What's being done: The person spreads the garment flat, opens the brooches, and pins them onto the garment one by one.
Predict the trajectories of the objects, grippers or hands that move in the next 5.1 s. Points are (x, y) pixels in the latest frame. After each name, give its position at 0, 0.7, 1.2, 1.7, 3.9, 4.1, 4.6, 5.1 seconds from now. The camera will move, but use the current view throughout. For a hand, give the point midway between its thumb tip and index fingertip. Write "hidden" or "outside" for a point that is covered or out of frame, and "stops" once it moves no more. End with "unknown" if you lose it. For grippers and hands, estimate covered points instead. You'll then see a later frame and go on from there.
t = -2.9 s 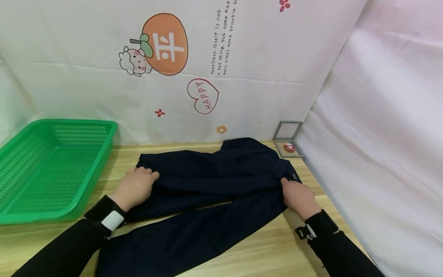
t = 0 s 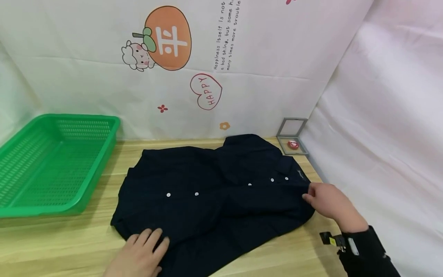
navy button-up shirt: (211, 198) (212, 196) (210, 201) (209, 201) (214, 213) (215, 212) stops
left hand: (169, 261) (141, 254) (152, 239) unknown
right hand: (308, 201) (294, 231) (289, 197) (289, 194) (231, 154) (230, 162) (243, 174) (258, 162)

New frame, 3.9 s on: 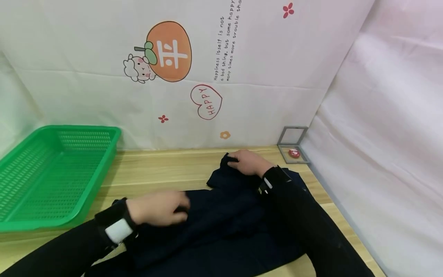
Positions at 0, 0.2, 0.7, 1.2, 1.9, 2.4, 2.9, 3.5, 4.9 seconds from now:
navy button-up shirt: (215, 223) (216, 222) (216, 224) (218, 221) (214, 211) (216, 209) (213, 212) (212, 211) (211, 207)
left hand: (193, 216) (217, 175) (233, 183) (209, 178) (160, 151) (145, 149) unknown
right hand: (231, 162) (230, 171) (243, 184) (258, 171) (290, 159) (290, 150) (261, 165) (258, 180) (252, 161)

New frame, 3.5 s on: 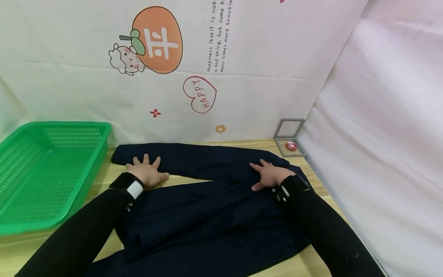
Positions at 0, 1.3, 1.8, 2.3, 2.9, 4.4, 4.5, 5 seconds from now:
left hand: (169, 167) (148, 154) (158, 167) (144, 167) (146, 159) (137, 243) (143, 252) (146, 251)
right hand: (255, 176) (248, 156) (271, 162) (270, 155) (265, 161) (272, 217) (269, 223) (269, 217)

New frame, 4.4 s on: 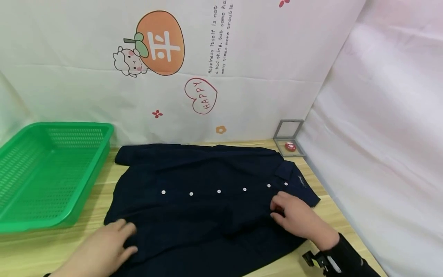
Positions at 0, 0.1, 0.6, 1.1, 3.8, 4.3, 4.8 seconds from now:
left hand: (140, 240) (146, 249) (148, 249) (137, 239) unknown
right hand: (273, 215) (269, 221) (269, 216) (287, 214) (315, 240) unknown

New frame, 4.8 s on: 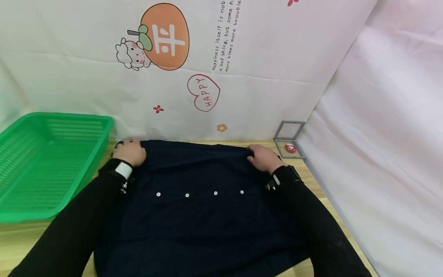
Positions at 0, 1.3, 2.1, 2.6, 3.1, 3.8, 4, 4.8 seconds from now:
right hand: (251, 155) (247, 162) (247, 162) (266, 159) unknown

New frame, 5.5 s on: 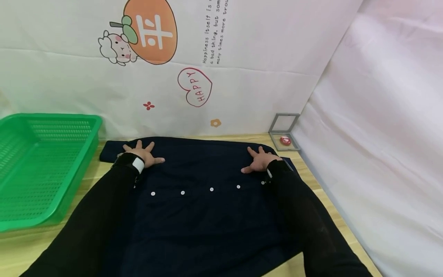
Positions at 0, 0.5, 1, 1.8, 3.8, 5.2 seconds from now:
left hand: (161, 150) (166, 170) (162, 178) (149, 223) unknown
right hand: (250, 158) (241, 185) (261, 185) (287, 180) (303, 233) (300, 236)

